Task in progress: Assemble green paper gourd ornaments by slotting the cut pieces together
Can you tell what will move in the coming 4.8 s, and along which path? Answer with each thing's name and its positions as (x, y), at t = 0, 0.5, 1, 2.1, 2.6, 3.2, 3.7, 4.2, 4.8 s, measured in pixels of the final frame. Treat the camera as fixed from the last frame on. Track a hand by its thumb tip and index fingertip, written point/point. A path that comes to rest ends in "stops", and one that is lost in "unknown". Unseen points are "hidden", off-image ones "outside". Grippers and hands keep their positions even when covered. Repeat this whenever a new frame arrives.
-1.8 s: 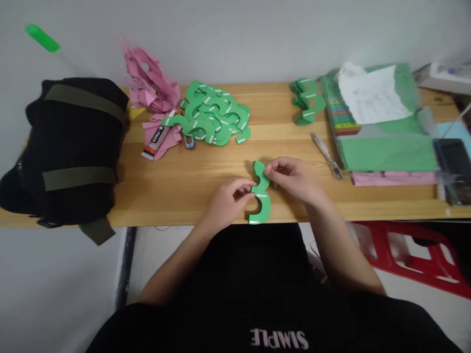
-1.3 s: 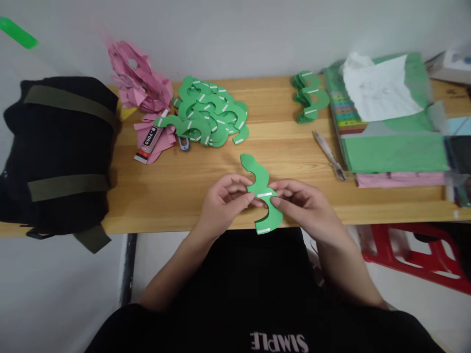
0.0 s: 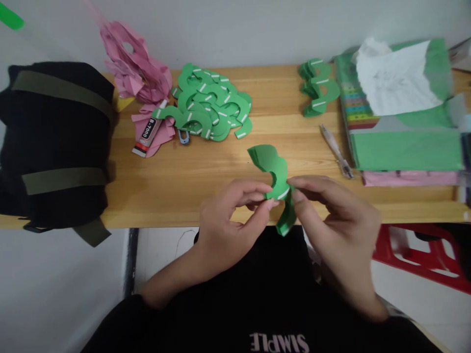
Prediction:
green paper gourd piece: (282, 189) (284, 188) (280, 187) (283, 188) (283, 190) (284, 192) (284, 195) (286, 196) (286, 200)
left hand: (272, 202)/(272, 193) (272, 202)/(273, 195) (273, 200)/(270, 191) (270, 202)/(277, 196) (269, 204)/(272, 196) (271, 206)/(274, 199) stops
right hand: (293, 195)/(289, 187) (285, 198)/(284, 188) (290, 204)/(291, 203) (290, 203)/(292, 207) (283, 207)/(286, 207) (286, 210)/(290, 211) (291, 207)/(294, 214) (285, 216)/(291, 218) (294, 208)/(293, 190)

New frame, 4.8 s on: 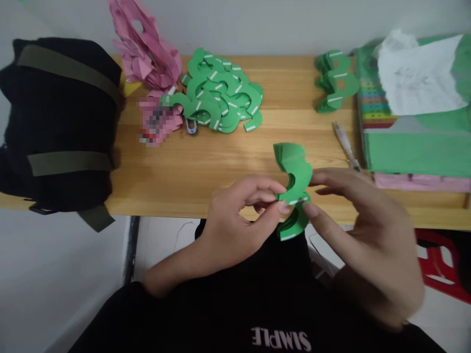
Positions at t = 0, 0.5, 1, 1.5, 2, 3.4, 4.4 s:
left hand: (285, 205)/(286, 197) (285, 205)/(280, 187) (292, 212)/(281, 193) (295, 213)/(281, 195) (295, 215)/(284, 195) (290, 212)/(297, 235) (293, 211)/(297, 237)
right hand: (305, 205)/(306, 187) (301, 206)/(303, 208) (296, 208)/(304, 217) (297, 211)/(306, 218) (295, 210)/(307, 218) (303, 213)/(304, 211) (309, 216)/(307, 214)

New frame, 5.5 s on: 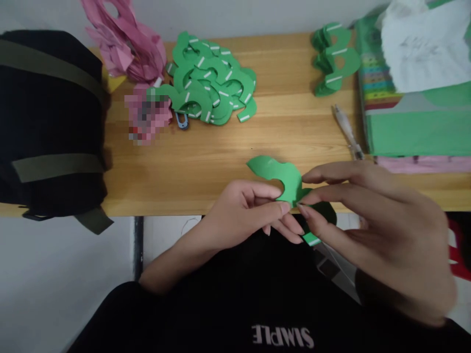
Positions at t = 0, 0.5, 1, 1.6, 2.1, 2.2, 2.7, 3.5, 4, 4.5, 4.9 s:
green paper gourd piece: (294, 194) (292, 187) (283, 159) (284, 157) (282, 153) (282, 153) (286, 158) (284, 156) (305, 113) hidden hidden
left hand: (293, 205)/(291, 227) (288, 196)/(285, 213) (286, 168)/(270, 183) (282, 165)/(265, 180) (280, 161)/(262, 176) (280, 160)/(262, 175) (286, 166)/(267, 179) (284, 165)/(265, 179) (300, 131)/(283, 157) (316, 103)/(293, 165) (335, 114)/(318, 188)
right hand: (307, 209)/(307, 208) (330, 179)/(336, 182) (451, 25)/(451, 35) (372, 57)/(377, 47) (361, 66)/(364, 56) (360, 66)/(363, 57) (365, 60)/(366, 51) (398, 24)/(402, 23) outside/(418, 10) (320, 141)/(334, 36) (331, 140)/(334, 49)

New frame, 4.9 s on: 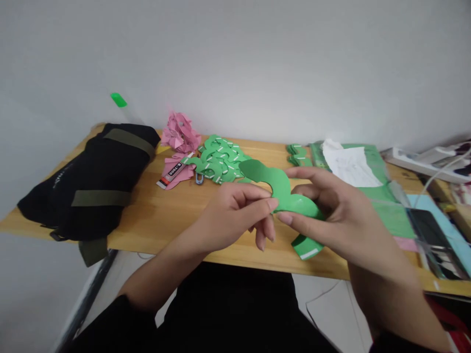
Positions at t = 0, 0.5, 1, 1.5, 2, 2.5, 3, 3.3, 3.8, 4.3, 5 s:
green paper gourd piece: (288, 201) (286, 202) (284, 201) (286, 202) (279, 187) (306, 185) (334, 203) (346, 210) (354, 219) stops
left hand: (278, 203)/(271, 233) (279, 204)/(274, 233) (289, 214)/(282, 226) (287, 206)/(281, 226) (271, 177)/(259, 201) (285, 217)/(278, 228) (277, 219)/(281, 223) (289, 232)/(292, 226) (285, 230)/(295, 230) (287, 232)/(298, 228) (288, 233)/(300, 233)
right hand: (278, 212)/(278, 178) (289, 200)/(279, 187) (292, 203)/(286, 181) (297, 205)/(292, 181) (288, 216)/(280, 204) (299, 217)/(302, 209) (290, 232)/(290, 236) (291, 239)/(292, 241) (293, 247)/(296, 246) stops

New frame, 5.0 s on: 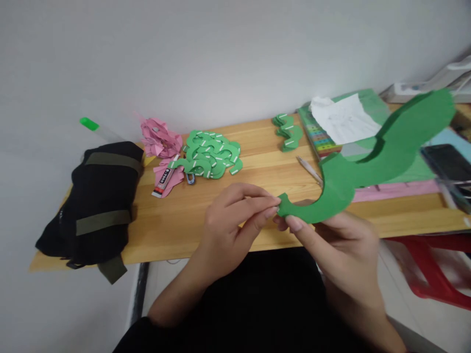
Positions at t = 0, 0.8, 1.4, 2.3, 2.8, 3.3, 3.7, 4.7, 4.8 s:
green paper gourd piece: (341, 175) (335, 172) (329, 172) (333, 171) (337, 178) (325, 171) (370, 173) (326, 169) (298, 184)
left hand: (274, 210)/(285, 207) (272, 214)/(283, 208) (273, 210)/(280, 212) (278, 216)/(279, 213) (275, 210)/(276, 212) (270, 200)/(269, 210) (334, 118)/(332, 123) (349, 100)/(349, 98) (304, 125)/(310, 125)
right hand: (285, 224)/(283, 221) (288, 226)/(286, 227) (288, 223)/(286, 224) (287, 220)/(286, 222) (284, 221)/(286, 235) (290, 214)/(289, 222) (337, 199)/(327, 208) (314, 201)/(308, 215) (292, 215)/(293, 225)

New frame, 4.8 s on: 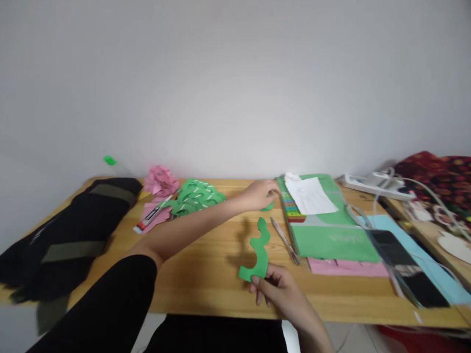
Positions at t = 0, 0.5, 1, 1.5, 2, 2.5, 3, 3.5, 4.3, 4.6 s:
green paper gourd piece: (260, 245) (226, 250) (224, 249) (221, 253) (218, 260) (218, 260) (224, 250) (231, 257) (228, 259) (226, 258)
green paper gourd piece: hidden hidden hidden (175, 213) (207, 276) (216, 286) (262, 259) (264, 254) (237, 259) (238, 259)
left hand: (272, 195)/(277, 195) (188, 221)/(192, 212) (185, 220)/(192, 207) (178, 213)/(184, 207) (194, 284)/(180, 243) (210, 282)/(211, 276) (218, 238)/(228, 231) (221, 257)/(225, 247) stops
right hand: (248, 277)/(252, 288) (235, 267)/(248, 287) (224, 267)/(227, 282) (221, 277)/(230, 293) (209, 303)/(216, 300) (210, 304)/(218, 288) (260, 268)/(265, 260) (268, 255)/(276, 262) (240, 252)/(248, 266) (240, 253)/(248, 267)

